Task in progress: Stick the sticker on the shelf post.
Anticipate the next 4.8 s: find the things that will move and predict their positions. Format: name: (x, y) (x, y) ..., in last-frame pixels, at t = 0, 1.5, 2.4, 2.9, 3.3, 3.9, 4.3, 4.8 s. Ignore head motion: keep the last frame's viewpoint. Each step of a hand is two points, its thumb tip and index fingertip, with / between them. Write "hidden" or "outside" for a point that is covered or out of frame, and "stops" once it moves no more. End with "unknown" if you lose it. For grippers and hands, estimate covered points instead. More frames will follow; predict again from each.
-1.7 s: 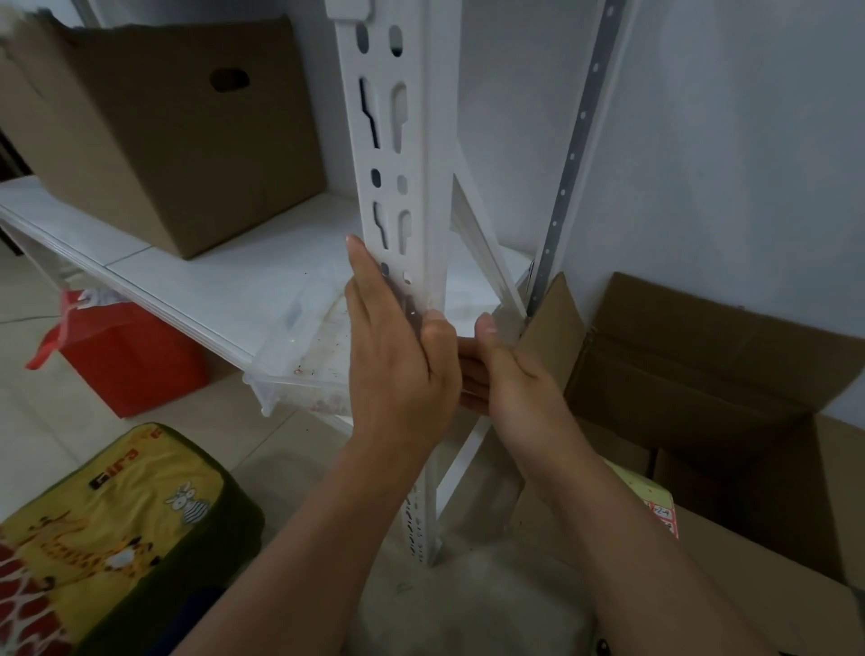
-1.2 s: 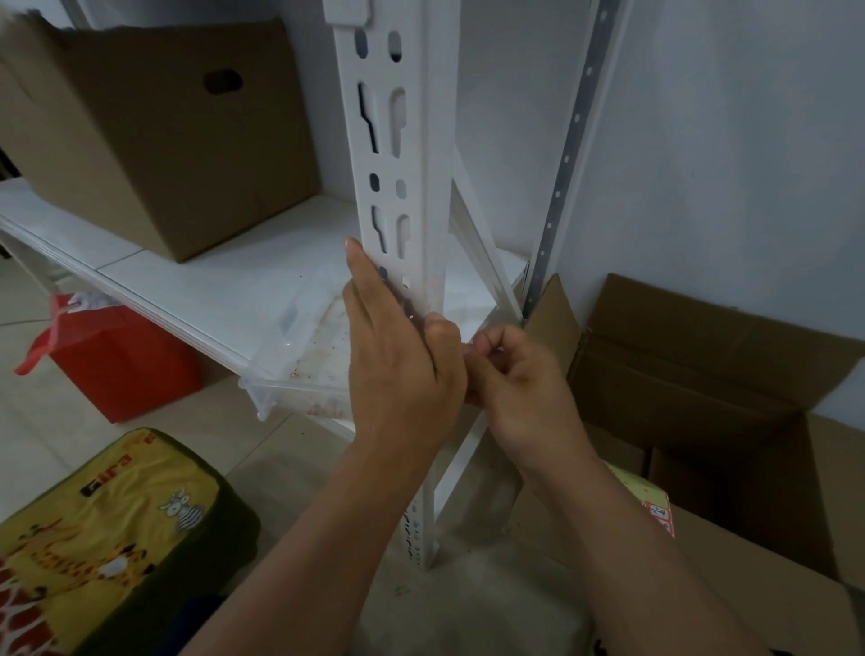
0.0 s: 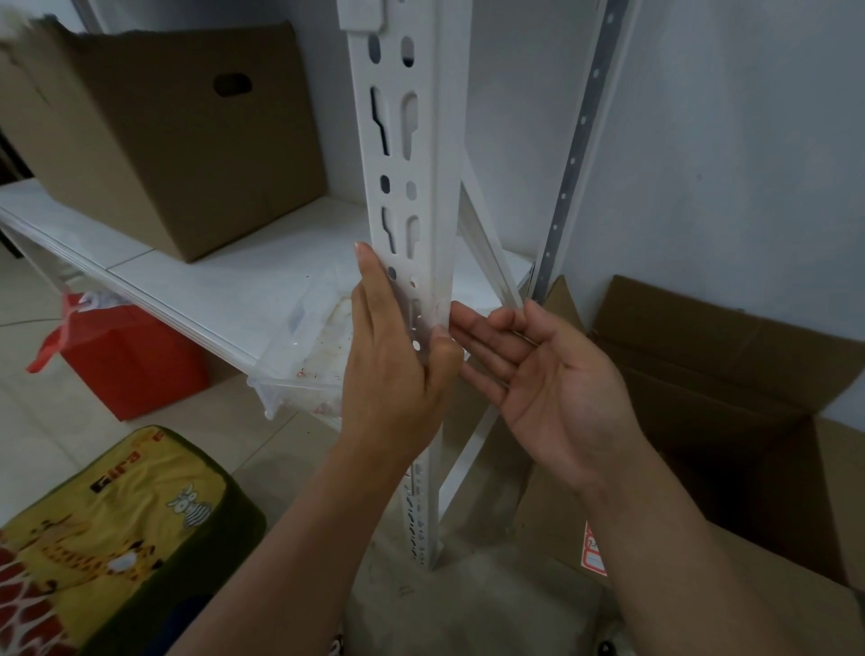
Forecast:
left hand: (436, 326)/(358, 249) (438, 297)/(371, 233) (435, 314)/(358, 237) (440, 301)/(366, 236) (443, 301)/(366, 236) (440, 302)/(361, 241) (452, 305)/(370, 237) (441, 297)/(369, 236)

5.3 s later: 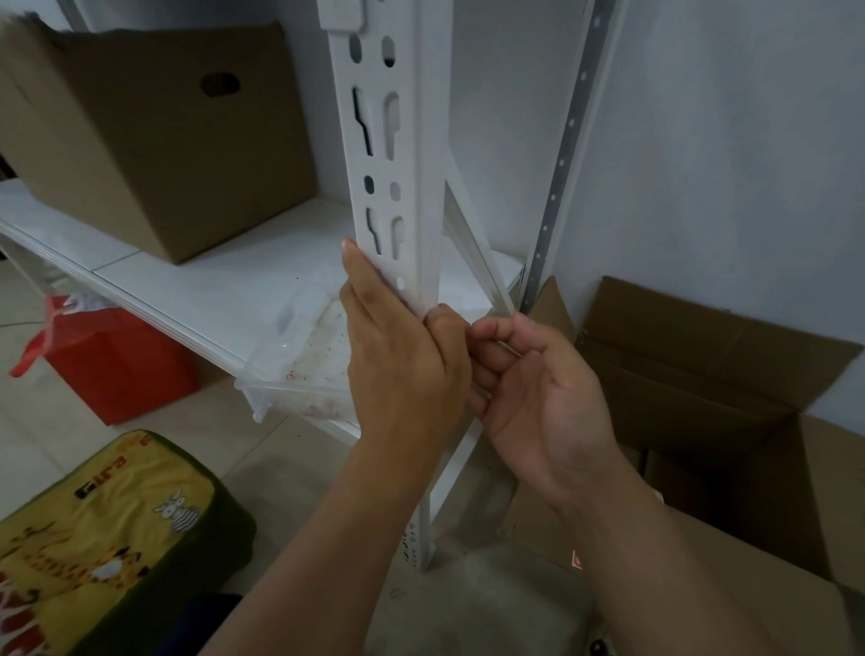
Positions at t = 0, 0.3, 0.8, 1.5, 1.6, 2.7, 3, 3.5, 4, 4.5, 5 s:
left hand: (433, 300)/(350, 233) (431, 299)/(353, 232) (461, 339)/(457, 311) (455, 341)/(478, 341) (463, 341)/(475, 331) (425, 323)/(457, 338) (337, 303)/(374, 370) (310, 342)/(304, 368) (331, 355)/(328, 350) (334, 339)/(329, 347) (472, 480)/(497, 501)
right hand: (511, 319)/(466, 336) (509, 316)/(463, 336) (522, 332)/(492, 346) (521, 346)/(486, 364) (522, 346)/(485, 359) (548, 334)/(464, 330) (514, 342)/(462, 347) (452, 357)/(432, 366) (442, 359)/(428, 373) (455, 371)/(456, 406) (573, 411)/(585, 431)

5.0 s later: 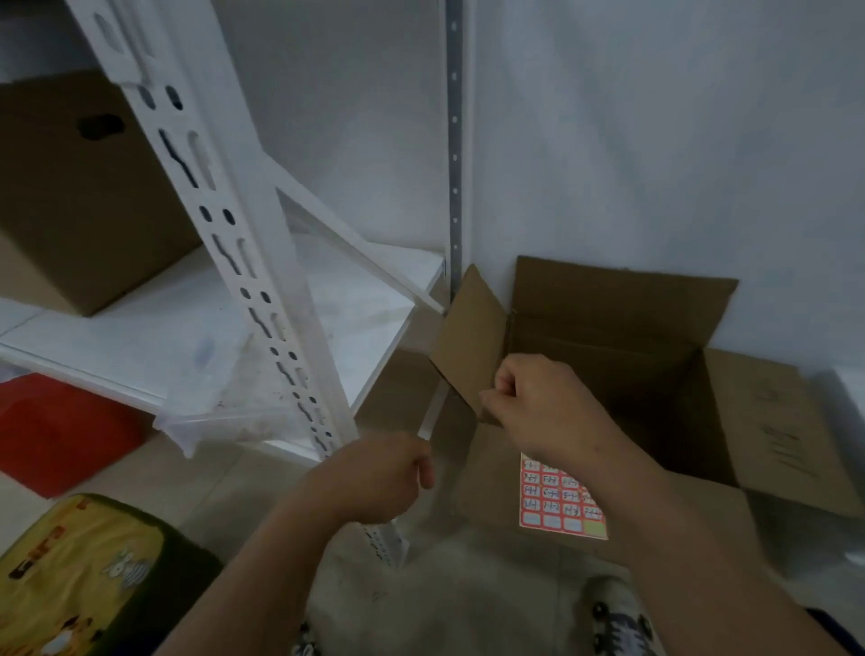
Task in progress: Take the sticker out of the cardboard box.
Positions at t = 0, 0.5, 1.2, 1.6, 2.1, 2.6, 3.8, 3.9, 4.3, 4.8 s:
yellow sheet of red-bordered stickers: (561, 494) (561, 494) (582, 452) (636, 405) (614, 377) (548, 366) (553, 396) (551, 394) (561, 381) (563, 361)
small red-bordered sticker marked 5-2-3: hidden (592, 460) (594, 441) (664, 383) (653, 343) (574, 333) hidden hidden (593, 359) (608, 339)
left hand: (409, 469)/(433, 483) (525, 447)/(517, 429) (557, 431)/(540, 385) (581, 373)/(573, 361) (563, 380)/(553, 366) (541, 343)/(531, 336) (542, 369)/(537, 373) (540, 368)/(533, 372) (535, 364)/(530, 355) (534, 358)/(525, 341)
right hand: (480, 388)/(492, 404) (571, 395)/(582, 386) (633, 404)/(647, 401) (635, 375)/(665, 322) (585, 342)/(587, 321) (557, 351)/(554, 335) (551, 373)/(551, 388) (556, 367)/(550, 384) (558, 354)/(554, 360) (579, 331)/(573, 342)

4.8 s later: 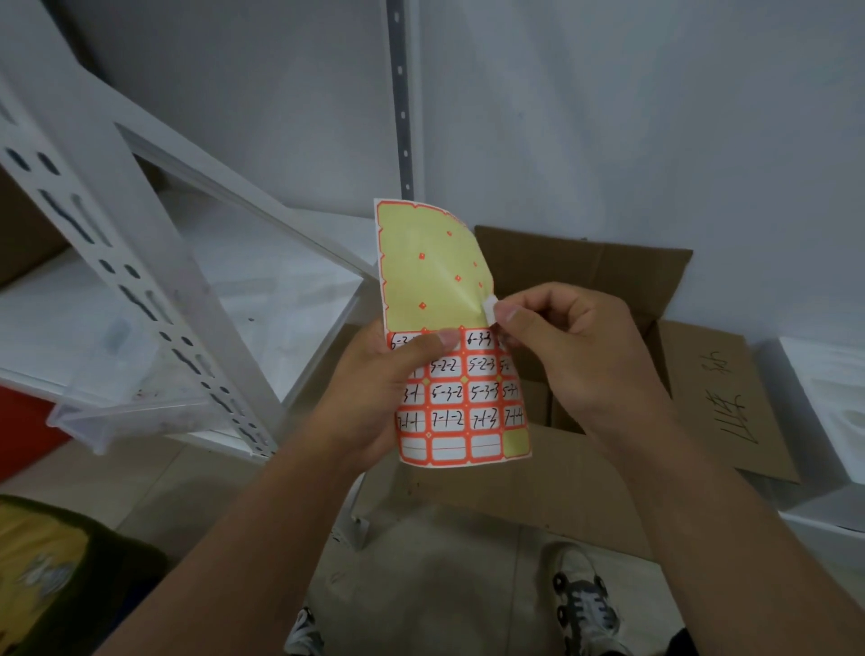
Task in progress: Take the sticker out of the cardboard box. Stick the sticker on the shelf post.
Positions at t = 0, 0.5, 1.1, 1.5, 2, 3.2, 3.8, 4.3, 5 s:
yellow sheet of red-bordered stickers: (449, 338) (434, 321) (465, 340) (498, 340) (504, 370) (503, 378) (490, 382) (505, 450) (436, 435)
small red-bordered sticker marked 5-2-3: (491, 310) (486, 302) (474, 308) (491, 316) (489, 323) (485, 325) (474, 342) (476, 361) (427, 320)
left hand: (452, 331)/(446, 312) (439, 332)/(444, 307) (448, 325)/(434, 297) (486, 340)/(477, 303) (484, 335)/(467, 320) (472, 331)/(471, 325) (467, 333)/(469, 338) (469, 366)/(471, 353) (409, 318)/(418, 320)
right hand: (499, 299)/(494, 312) (490, 313)/(481, 309) (502, 294)/(485, 296) (511, 295)/(497, 305) (507, 304)/(493, 318) (506, 317)/(488, 334) (503, 350)/(502, 345) (533, 425)/(549, 414) (454, 320)/(437, 334)

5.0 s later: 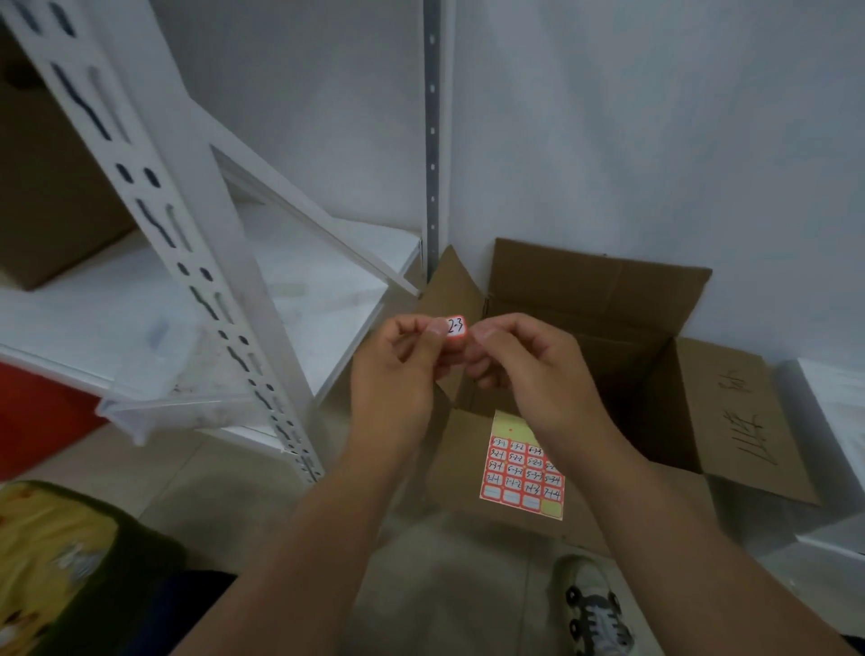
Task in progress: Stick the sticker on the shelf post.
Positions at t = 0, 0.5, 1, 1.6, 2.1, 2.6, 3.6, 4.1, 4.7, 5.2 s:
small red-bordered sticker marked 5-2-3: (454, 326) (363, 289) (295, 295) (242, 283) (238, 280) (233, 277) (235, 282) (230, 284) (225, 285) (232, 277)
left hand: (437, 323)/(446, 326) (353, 297)/(356, 289) (227, 316)/(193, 315) (233, 295)/(218, 299) (224, 293)/(217, 300) (217, 290)/(195, 285) (240, 263)/(151, 227) (249, 259)/(124, 210) (261, 253)/(138, 214) (247, 280)/(192, 226)
right hand: (481, 327)/(464, 340) (379, 295)/(367, 303) (319, 299)/(306, 308) (267, 289)/(255, 297) (260, 289)/(248, 296) (257, 288)/(242, 297) (260, 289)/(247, 301) (288, 300)/(277, 310) (316, 311)/(304, 320) (319, 328)/(309, 338)

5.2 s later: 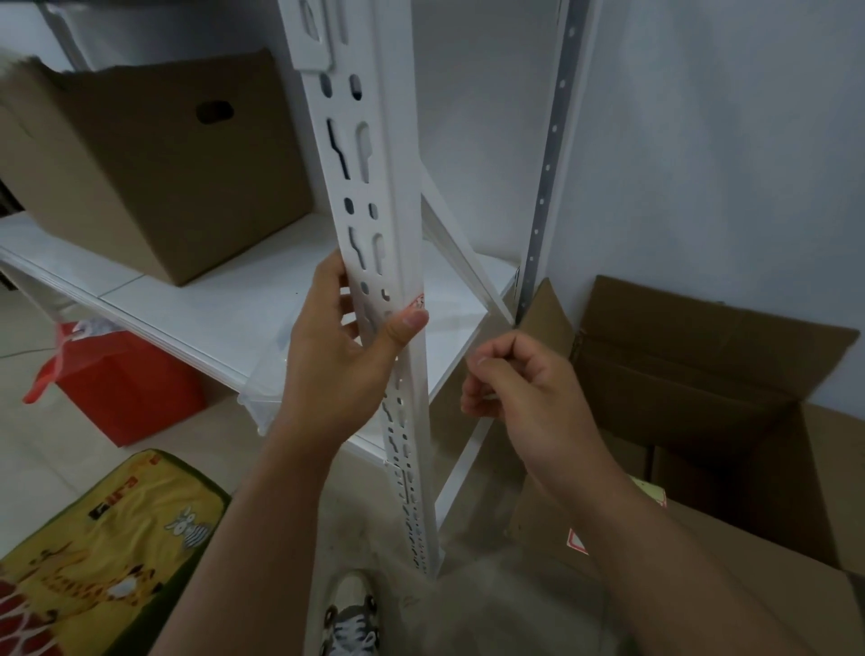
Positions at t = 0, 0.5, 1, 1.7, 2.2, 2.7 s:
left hand: (427, 308)/(379, 256) (302, 272)/(396, 275) (319, 269)/(400, 269) (393, 302)/(391, 281) (394, 296)/(373, 256) (353, 302)/(356, 267)
right hand: (472, 358)/(463, 366) (385, 330)/(433, 270) (378, 392)/(408, 299) (415, 298)/(377, 309) (421, 291)/(376, 305) (406, 307)/(375, 306)

